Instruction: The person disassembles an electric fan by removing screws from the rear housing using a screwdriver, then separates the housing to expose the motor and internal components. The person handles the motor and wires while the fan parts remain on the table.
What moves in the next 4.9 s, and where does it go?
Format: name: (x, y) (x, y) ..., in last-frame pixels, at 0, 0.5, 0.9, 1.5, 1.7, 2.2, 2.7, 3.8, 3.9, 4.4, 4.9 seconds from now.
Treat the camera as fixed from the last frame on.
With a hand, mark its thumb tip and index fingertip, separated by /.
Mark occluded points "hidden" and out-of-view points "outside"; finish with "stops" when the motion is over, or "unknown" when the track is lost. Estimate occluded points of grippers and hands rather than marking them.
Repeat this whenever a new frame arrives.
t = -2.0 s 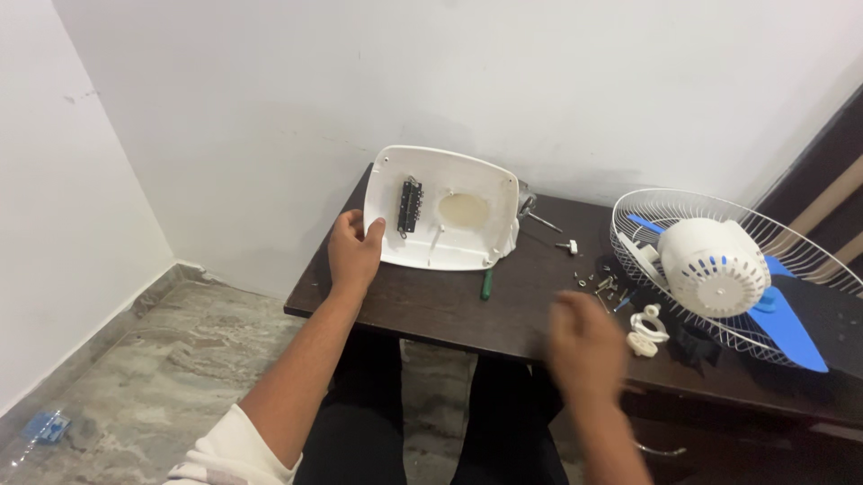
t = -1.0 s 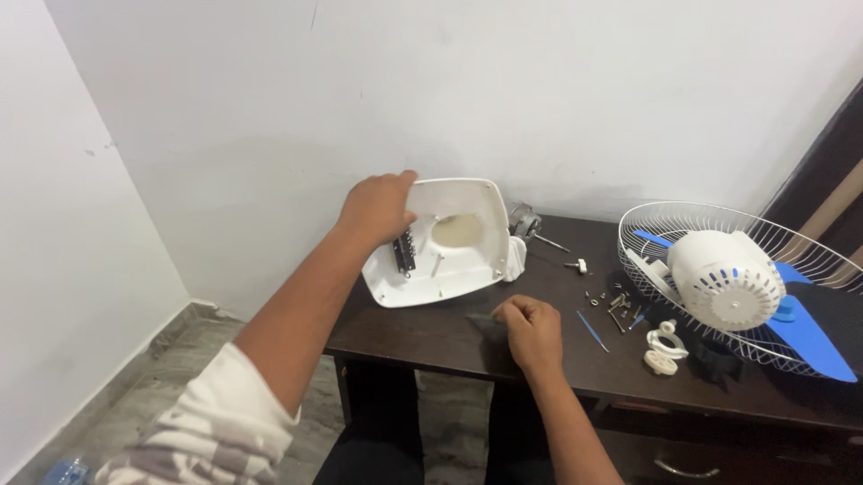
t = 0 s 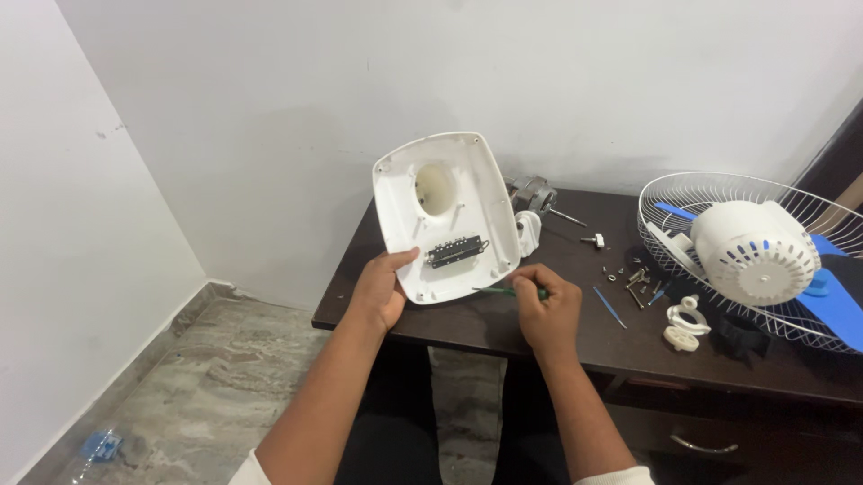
white plastic fan base: (445, 218) (460, 213) (458, 216) (443, 202) (454, 201) (451, 203) (449, 201) (453, 195) stops
green-handled screwdriver: (511, 291) (486, 283) (479, 273) (472, 268) (474, 276) (475, 270) (469, 271) (464, 273) (465, 274) (466, 272) (472, 271)
black switch block with blue buttons: (454, 251) (463, 249) (460, 252) (448, 238) (451, 237) (450, 235) stops
left hand: (416, 252)/(420, 243) (446, 274)/(441, 250) (442, 263)/(428, 254) (433, 252)/(420, 247) (435, 252)/(422, 244) stops
right hand: (524, 279)/(511, 278) (474, 280)/(476, 271) (488, 260)/(486, 261) (455, 260)/(462, 257) (458, 261)/(465, 264) (460, 257)/(466, 259) (450, 265)/(460, 261) (447, 269)/(452, 255) (449, 266)/(451, 249) (450, 270)/(453, 260) (455, 262)/(463, 263)

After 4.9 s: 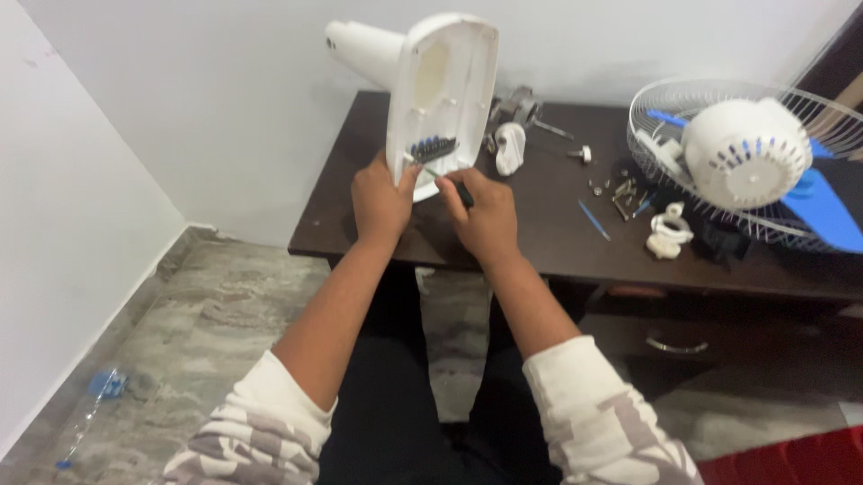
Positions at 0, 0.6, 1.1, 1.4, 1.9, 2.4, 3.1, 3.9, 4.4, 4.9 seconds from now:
white plastic fan base: (440, 104) (432, 118) (436, 99) (432, 104) (434, 112) (433, 111) (430, 117) (438, 122) (433, 122) (442, 121)
green-handled screwdriver: (457, 189) (439, 181) (452, 188) (448, 185) (447, 194) (449, 199) stops
right hand: (439, 180)/(448, 181) (439, 176)/(448, 185) (431, 180)/(441, 173) (441, 177)/(448, 181) (429, 191)/(436, 175) (430, 195)/(432, 184) (427, 199)/(434, 187) (433, 193)/(443, 185) (439, 185)/(442, 169) (436, 179)/(444, 185)

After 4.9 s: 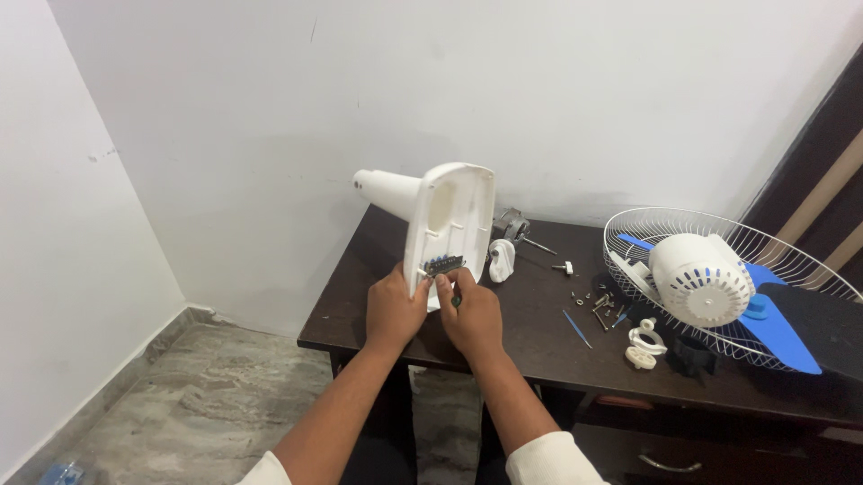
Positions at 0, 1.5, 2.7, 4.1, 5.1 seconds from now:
white plastic fan base: (448, 229) (465, 227) stops
right hand: (440, 278)/(447, 283) (437, 283)/(446, 286) (436, 281)/(445, 285) (437, 281)/(446, 281) (456, 273)/(464, 275)

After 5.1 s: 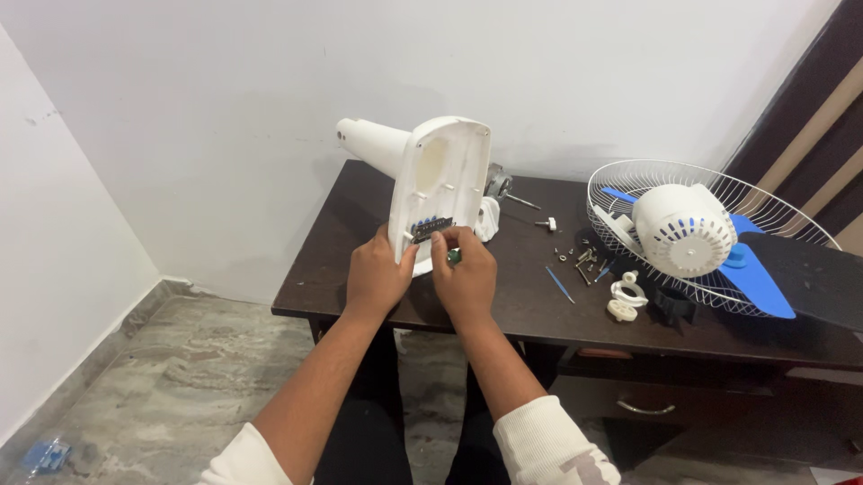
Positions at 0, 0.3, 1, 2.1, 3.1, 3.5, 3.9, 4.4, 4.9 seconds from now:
white plastic fan base: (438, 189) (437, 188) (425, 189) (421, 199) (419, 201) (419, 206) (416, 206) (412, 205) (383, 197)
green-handled screwdriver: (453, 256) (502, 231) hidden (452, 246) (455, 248) (494, 252) (533, 257) (534, 250) hidden
black switch block with blue buttons: (431, 228) (431, 225) (422, 225) (419, 232) (441, 232) (513, 222) (531, 240) (534, 241) (545, 252)
left hand: (416, 247)/(399, 228) (416, 243)/(397, 228) (410, 243)/(390, 235) (407, 249)/(386, 239) (397, 252)/(388, 242) (396, 253)/(388, 243) (395, 251)/(386, 244) (387, 247)/(378, 236) (362, 239)/(359, 228)
right hand: (436, 236)/(445, 237) (492, 216)/(494, 208) (578, 237)/(578, 238) (431, 252)/(446, 210) (436, 240)/(452, 226) (510, 226)/(506, 230) (519, 241)/(533, 247) (518, 247)/(533, 252) (487, 226)/(519, 219)

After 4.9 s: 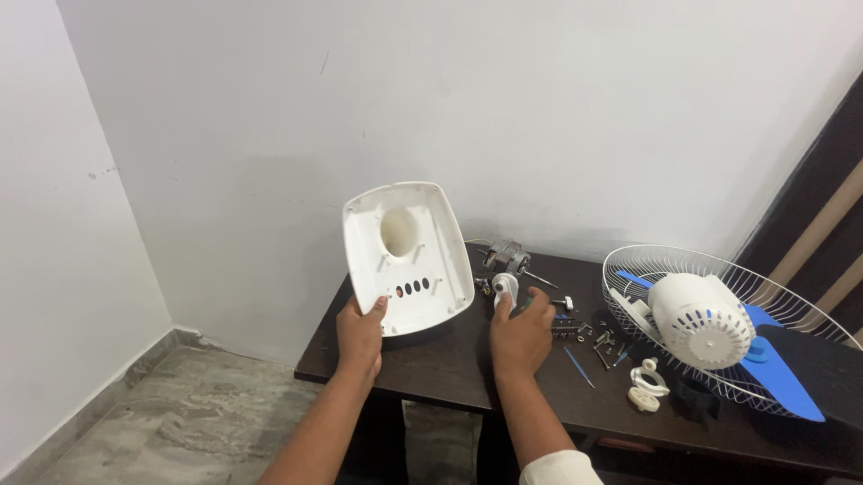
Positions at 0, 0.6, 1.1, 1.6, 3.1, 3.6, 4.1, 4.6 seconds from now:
white plastic fan base: (407, 259) (393, 253) (393, 253) (402, 258) (435, 248) (451, 244) (439, 242) (439, 242)
green-handled screwdriver: hidden hidden (528, 292) (534, 285) (589, 373) (593, 371) (645, 369) (639, 382)
fan motor with wires and white bracket: (507, 261) (506, 258) (507, 269) (508, 266) (546, 311) (519, 303) (540, 301) (538, 311)
left hand: (384, 298)/(382, 287) (374, 296)/(370, 284) (373, 295)/(370, 283) (379, 299)/(377, 288) (406, 281)/(395, 277) (419, 269)/(373, 259) (473, 340)/(492, 354) (467, 418)/(494, 455)
right hand: (506, 295)/(538, 289) (488, 289)/(516, 276) (515, 285)/(534, 290) (518, 283)/(533, 279) (563, 366)/(573, 343) (574, 381)/(568, 338) (631, 385)/(617, 340) (639, 389)/(602, 342)

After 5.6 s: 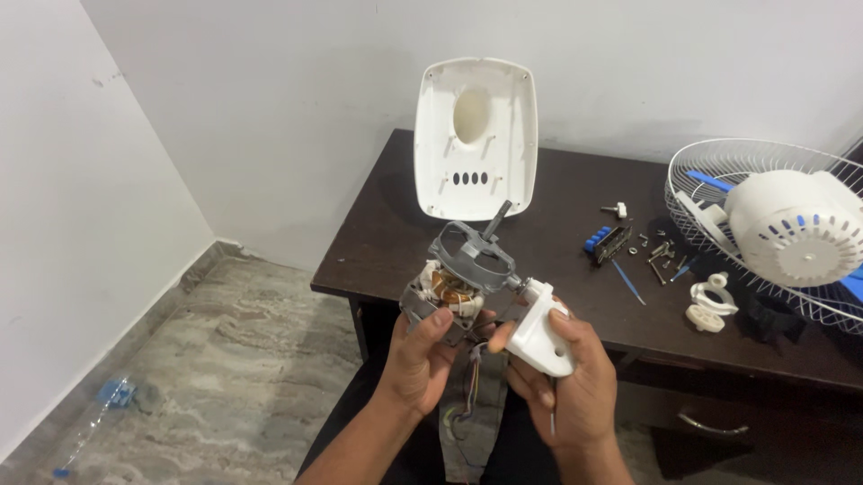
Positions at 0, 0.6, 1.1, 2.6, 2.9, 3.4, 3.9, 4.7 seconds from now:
green-handled screwdriver: (553, 411) (554, 248) hidden (560, 245) stops
fan motor with wires and white bracket: (458, 280) (444, 253) (452, 224) (454, 230) (454, 232) (462, 240) (461, 240) (454, 235)
left hand: (450, 312)/(464, 286) (444, 271)/(459, 254) (435, 224)/(459, 214) (464, 240)/(453, 213) (460, 231)/(457, 216) (469, 237)/(467, 226) (467, 234)/(465, 224) (446, 223)/(451, 218)
right hand: (563, 312)/(520, 299) (556, 256)/(555, 240) (539, 233)/(551, 213) (488, 231)/(484, 231) (488, 233)/(493, 205) (495, 230)/(491, 238) (498, 228)/(490, 243) (482, 250)/(487, 210)

